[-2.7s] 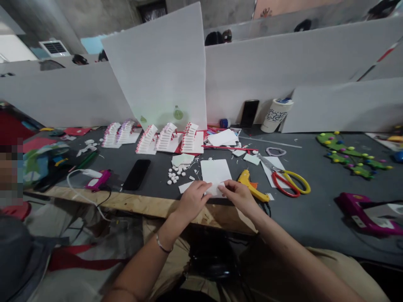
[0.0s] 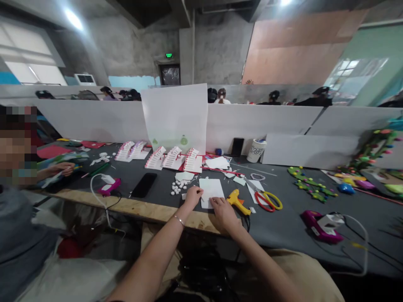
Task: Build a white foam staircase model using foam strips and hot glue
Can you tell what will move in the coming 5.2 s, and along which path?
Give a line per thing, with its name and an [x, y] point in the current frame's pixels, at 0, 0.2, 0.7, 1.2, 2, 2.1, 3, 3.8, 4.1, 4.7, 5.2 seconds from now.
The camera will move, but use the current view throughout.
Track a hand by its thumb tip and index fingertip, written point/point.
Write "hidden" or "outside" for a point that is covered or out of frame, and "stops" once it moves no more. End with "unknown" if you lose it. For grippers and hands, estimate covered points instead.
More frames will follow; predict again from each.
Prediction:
yellow hot glue gun: [236, 200] [236, 200] [236, 200] [236, 200] [236, 200] [236, 200] [240, 191] [231, 204] [228, 206] [223, 197] [237, 203]
left hand: [202, 192]/[205, 192] [202, 191]/[205, 192] [202, 192]/[205, 193] [204, 196]/[204, 192] [202, 190]/[204, 187] [201, 188]/[204, 187] [204, 194]/[207, 195] [233, 212]/[234, 224] [236, 217]/[235, 219] [228, 205]/[229, 218] [241, 216]/[242, 232]
right hand: [216, 207]/[209, 199] [214, 208]/[209, 199] [213, 208]/[210, 199] [214, 209]/[210, 200] [213, 207]/[209, 197] [213, 206]/[208, 198] [242, 195]/[239, 191] [241, 213]/[235, 221] [235, 215]/[226, 216] [234, 211]/[225, 207] [236, 212]/[226, 215]

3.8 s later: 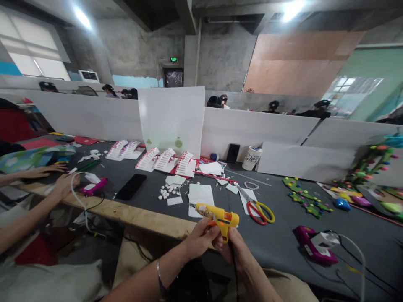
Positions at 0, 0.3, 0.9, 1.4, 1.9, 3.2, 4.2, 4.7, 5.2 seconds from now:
yellow hot glue gun: [218, 216] [215, 218] [211, 207] [225, 215] [240, 215] [197, 186] [186, 183] [190, 182] [194, 184]
long translucent glue stick: [251, 179] [251, 179] [251, 179] [251, 179] [251, 179] [240, 155] [239, 196] [241, 195] [236, 202]
left hand: [219, 226]/[219, 239] [221, 232]/[222, 234] [214, 217]/[215, 231] [227, 232]/[228, 249] [229, 248]/[230, 240] [198, 189]/[200, 191] [187, 184]/[192, 188] [191, 183]/[195, 187] [196, 188]/[198, 192]
right hand: [227, 228]/[221, 235] [221, 229]/[213, 229] [220, 225]/[212, 219] [223, 226]/[213, 228] [238, 217]/[231, 223] [243, 161]/[242, 159] [214, 189]/[211, 185] [213, 191]/[212, 187] [212, 193]/[209, 193]

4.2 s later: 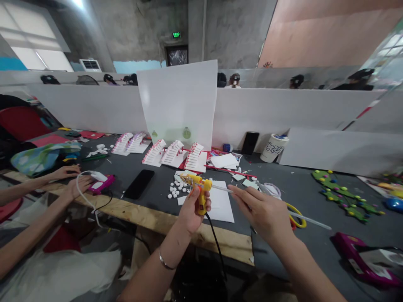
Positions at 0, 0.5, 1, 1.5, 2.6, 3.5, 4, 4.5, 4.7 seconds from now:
yellow hot glue gun: [198, 185] [203, 184] [208, 186] [211, 189] [212, 188] [230, 178] [263, 186] [280, 194] [273, 194]
long translucent glue stick: [271, 206] [272, 203] [265, 211] [266, 213] [264, 210] [271, 200] [322, 234] [338, 235] [377, 254]
left hand: [200, 187]/[205, 190] [205, 186]/[208, 188] [211, 192]/[213, 195] [213, 196]/[215, 195] [216, 194]/[216, 196] [235, 179]/[235, 184] [266, 186]/[263, 191] [269, 249]/[265, 240] [230, 244]/[231, 240]
right hand: [235, 195]/[229, 188] [233, 197]/[230, 189] [231, 199]/[227, 196] [232, 199]/[229, 200] [234, 199]/[228, 198] [251, 189]/[252, 188] [263, 188]/[258, 190] [282, 196]/[275, 203] [271, 194]/[270, 202]

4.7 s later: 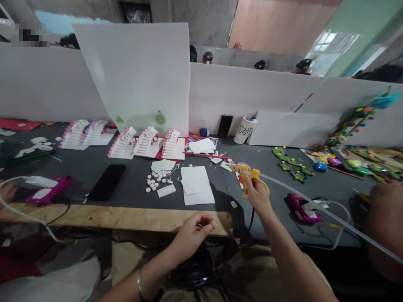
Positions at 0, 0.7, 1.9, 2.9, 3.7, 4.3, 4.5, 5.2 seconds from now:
yellow hot glue gun: [246, 174] [262, 169] hidden [236, 184] [220, 192] [219, 197] [220, 197] [224, 192]
long translucent glue stick: [321, 210] [331, 199] hidden [293, 200] [288, 217] [287, 228] [288, 229] [289, 221]
left hand: [213, 228]/[213, 223] [179, 201]/[180, 198] [170, 191]/[173, 190] [191, 199]/[189, 191] [192, 193]/[191, 184] [197, 192]/[196, 184] stops
right hand: [245, 175]/[243, 181] [252, 172]/[252, 174] unknown

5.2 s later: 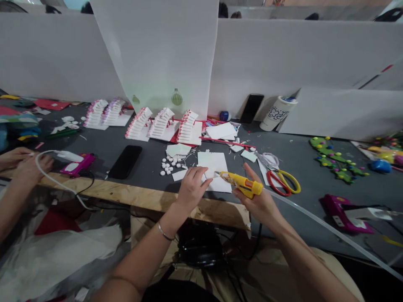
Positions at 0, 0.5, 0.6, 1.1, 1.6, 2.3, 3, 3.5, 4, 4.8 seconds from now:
yellow hot glue gun: [244, 183] [246, 181] [247, 181] [249, 181] [236, 189] [249, 171] stops
long translucent glue stick: [331, 227] [334, 228] [335, 227] [336, 231] [321, 239] [319, 198] [308, 208] [307, 203] stops
left hand: [211, 179]/[209, 170] [209, 179]/[207, 170] [208, 178]/[207, 170] [208, 178]/[206, 170] [212, 179]/[211, 171] [206, 186]/[201, 178] [202, 170]/[201, 165] [205, 179]/[206, 172] stops
right hand: [233, 190]/[242, 165] [236, 187]/[245, 164] [236, 187]/[245, 164] [237, 187]/[246, 163] [229, 194]/[237, 169] [244, 167]/[240, 172] [258, 178]/[254, 174] [252, 179]/[245, 176] [252, 179]/[245, 176] [248, 181]/[240, 177]

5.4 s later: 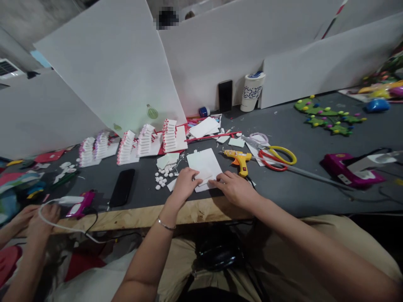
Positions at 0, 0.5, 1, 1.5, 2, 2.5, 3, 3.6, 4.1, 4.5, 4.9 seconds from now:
yellow hot glue gun: [240, 159] [240, 159] [240, 159] [240, 159] [240, 159] [242, 159] [250, 144] [249, 158] [234, 177] [223, 183] [216, 189]
long translucent glue stick: [305, 174] [305, 174] [305, 174] [305, 174] [305, 174] [311, 175] [307, 162] [312, 166] [314, 193] [296, 217] [290, 225]
white foam strip: [171, 185] [171, 185] [171, 185] [171, 185] [174, 185] [180, 179] [195, 178] [195, 176] stops
left hand: [201, 181]/[201, 175] [201, 181]/[200, 175] [198, 181]/[197, 176] [174, 181]/[177, 181] [174, 192]/[172, 187] [183, 185]/[180, 177] [200, 187]/[190, 174] [201, 185]/[194, 172] stops
right hand: [221, 186]/[209, 183] [221, 187]/[209, 183] [222, 189]/[210, 184] [220, 188]/[210, 183] [234, 175]/[240, 177] [243, 165]/[249, 169] [246, 155]/[250, 155] [238, 170]/[241, 169] [223, 189]/[224, 186] [215, 192]/[219, 189] [209, 198]/[217, 197]

